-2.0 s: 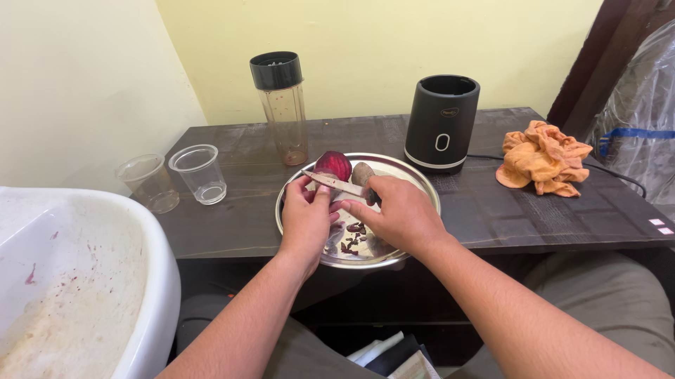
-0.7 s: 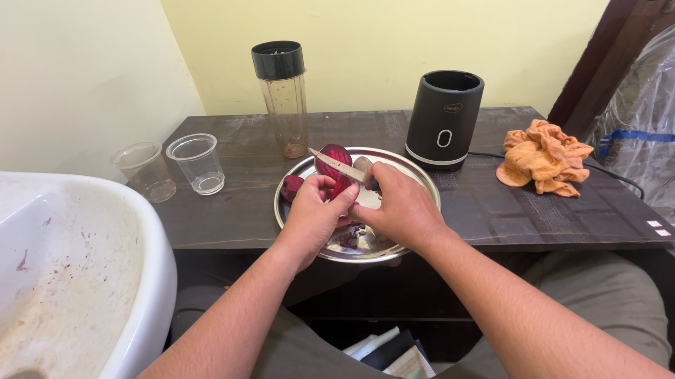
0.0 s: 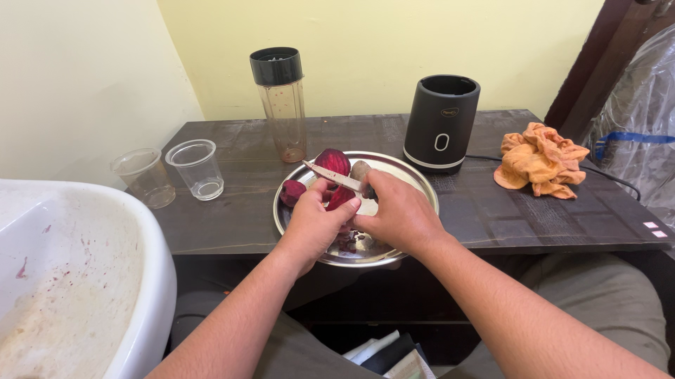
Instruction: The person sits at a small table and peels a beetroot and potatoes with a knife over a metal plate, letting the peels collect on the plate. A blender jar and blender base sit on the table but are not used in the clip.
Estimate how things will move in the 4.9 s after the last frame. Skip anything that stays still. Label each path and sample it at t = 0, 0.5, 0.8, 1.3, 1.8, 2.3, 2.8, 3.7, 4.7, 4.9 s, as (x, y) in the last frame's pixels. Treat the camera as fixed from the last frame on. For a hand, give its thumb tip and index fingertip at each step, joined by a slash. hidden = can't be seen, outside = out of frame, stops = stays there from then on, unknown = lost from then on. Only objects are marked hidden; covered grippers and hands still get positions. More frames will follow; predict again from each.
left hand: (357, 200)/(349, 187) (342, 193)/(347, 183) (341, 195)/(347, 183) (341, 196)/(358, 193) (337, 194)/(356, 195) (336, 195)/(351, 199) (334, 193)/(348, 201) (332, 192)/(347, 199) (328, 189)/(343, 195) (328, 189)/(343, 195)
right hand: (355, 220)/(369, 196) (347, 213)/(371, 192) (343, 218)/(373, 191) (340, 223)/(369, 189) (339, 222)/(366, 189) (336, 224)/(362, 187) (336, 222)/(369, 200) (336, 221)/(373, 207) (340, 218)/(367, 203) (341, 218)/(366, 201)

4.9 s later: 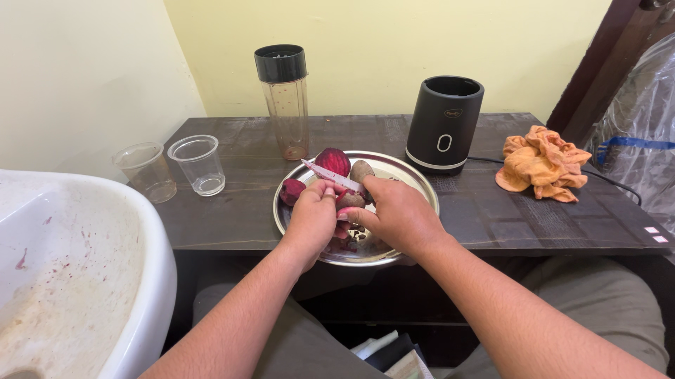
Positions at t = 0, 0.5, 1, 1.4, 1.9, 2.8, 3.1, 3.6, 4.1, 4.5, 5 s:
knife with yellow and black handle: (356, 186) (357, 183) (359, 182) (357, 182) (358, 191) (359, 182) (359, 183) (356, 186) (356, 185) (356, 188) (364, 174)
partly peeled beetroot: (348, 202) (350, 199) (348, 199) (347, 199) (344, 201) (344, 197) (344, 198) (342, 200) (344, 199) (343, 198) (335, 190)
left hand: (331, 187)/(346, 193) (340, 183)/(357, 191) (338, 185)/(355, 196) (338, 186)/(355, 197) (336, 190)/(352, 197) (330, 181)/(348, 192) (330, 181)/(347, 194) (329, 180)/(347, 195) (327, 179)/(346, 198) (328, 184)/(347, 198) (312, 172)/(341, 190)
right hand: (343, 216)/(368, 200) (342, 213)/(365, 188) (344, 206)/(370, 193) (343, 205)/(367, 192) (344, 204)/(368, 199) (343, 207)/(373, 193) (343, 206)/(368, 194) (344, 204)/(369, 202) (342, 217)/(366, 196) (343, 213)/(360, 188) (358, 184)/(377, 190)

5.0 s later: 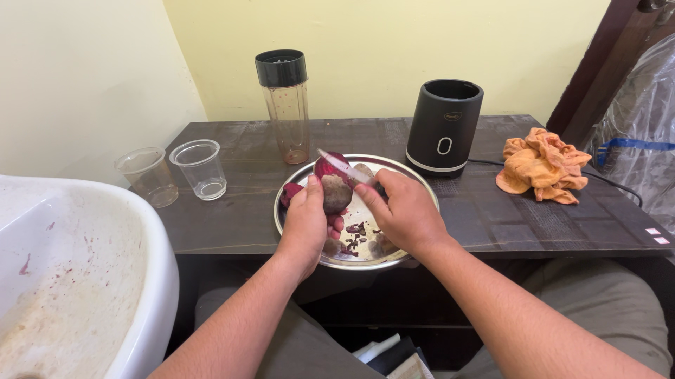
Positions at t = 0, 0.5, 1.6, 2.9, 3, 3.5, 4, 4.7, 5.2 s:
knife with yellow and black handle: (363, 178) (359, 185) (356, 194) (357, 182) (356, 183) (354, 183) (356, 183) (354, 188) (352, 191)
left hand: (312, 177)/(341, 194) (319, 181)/(346, 198) (328, 191)/(339, 204) (324, 181)/(336, 178) (323, 184)/(336, 181) (326, 185)/(338, 180) (329, 186)/(340, 183) (328, 185)/(338, 188) (326, 185)/(341, 192)
right hand: (358, 188)/(376, 194) (343, 216)/(374, 201) (341, 222)/(369, 207) (339, 208)/(370, 196) (340, 210)/(369, 198) (341, 211)/(367, 196) (343, 213)/(365, 194) (340, 212)/(355, 180) (337, 213)/(353, 176)

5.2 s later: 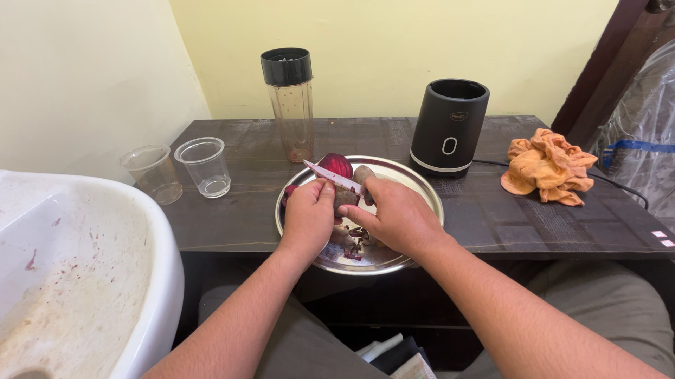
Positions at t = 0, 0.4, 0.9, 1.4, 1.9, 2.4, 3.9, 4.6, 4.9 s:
left hand: (330, 183)/(345, 190) (330, 183)/(342, 189) (326, 184)/(339, 184) (321, 177)/(339, 183) (327, 179)/(342, 186) (326, 178)/(342, 183) (325, 179)/(340, 179) stops
right hand: (341, 210)/(357, 174) (340, 211)/(365, 197) (343, 208)/(373, 213) (346, 203)/(376, 199) (342, 209)/(364, 182) (343, 206)/(371, 204) (346, 202)/(373, 211) (347, 199)/(371, 211) (349, 195)/(375, 207)

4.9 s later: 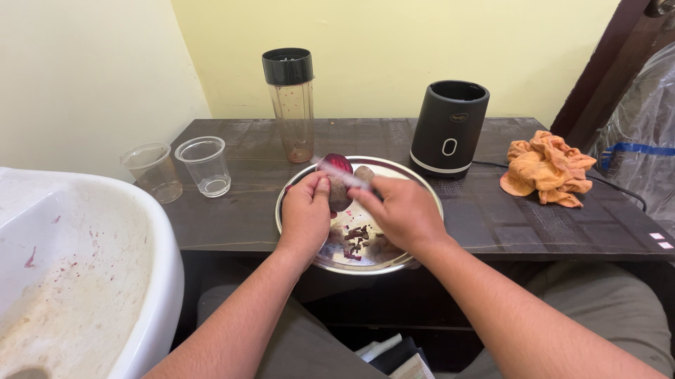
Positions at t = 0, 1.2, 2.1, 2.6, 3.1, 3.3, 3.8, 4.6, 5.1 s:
knife with yellow and black handle: (361, 184) (361, 181) (366, 188) (362, 187) (521, 240) stops
partly peeled beetroot: (336, 192) (340, 198) (342, 202) (343, 200) (398, 214) (423, 220) (489, 237) stops
left hand: (325, 179)/(339, 175) (344, 190)/(342, 186) (344, 195)/(341, 191) (335, 187)/(336, 178) (345, 219)/(331, 203) (328, 215)/(312, 192) (241, 232)/(230, 215) (229, 235)/(210, 254) (225, 218)/(216, 228)
right hand: (350, 195)/(376, 207) (360, 187)/(375, 188) (378, 204)/(375, 183) (366, 195)/(376, 186) (341, 193)/(349, 192) (325, 191)/(333, 189) (267, 207)/(272, 206) (244, 236)/(248, 233) (247, 212)/(266, 232)

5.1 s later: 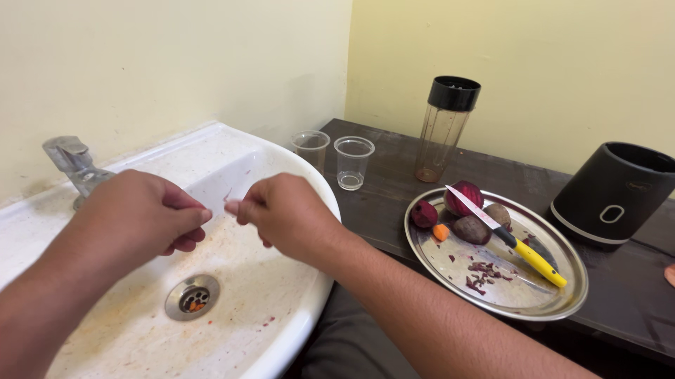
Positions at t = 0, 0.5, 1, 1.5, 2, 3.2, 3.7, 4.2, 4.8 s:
knife with yellow and black handle: (502, 233) (502, 233) (502, 233) (502, 233) (344, 190) (398, 145) (389, 160) (368, 169) (378, 164)
partly peeled beetroot: (471, 230) (471, 230) (471, 230) (471, 230) (321, 195) (343, 197) (350, 202) (338, 193) (334, 193)
left hand: (207, 216)/(198, 227) (233, 221)/(244, 193) (269, 200)/(275, 162) (323, 206)/(322, 179) (338, 231)/(326, 198) (347, 216)/(336, 182) (349, 218)/(347, 179) (341, 210)/(335, 174) (348, 207)/(331, 181)
right hand: (228, 210)/(249, 230) (258, 202)/(264, 200) (305, 174)/(310, 161) (347, 191)/(353, 179) (361, 211)/(366, 201) (403, 172)/(401, 170) (398, 179)/(394, 193) (372, 179)/(382, 209) (371, 169)/(375, 184)

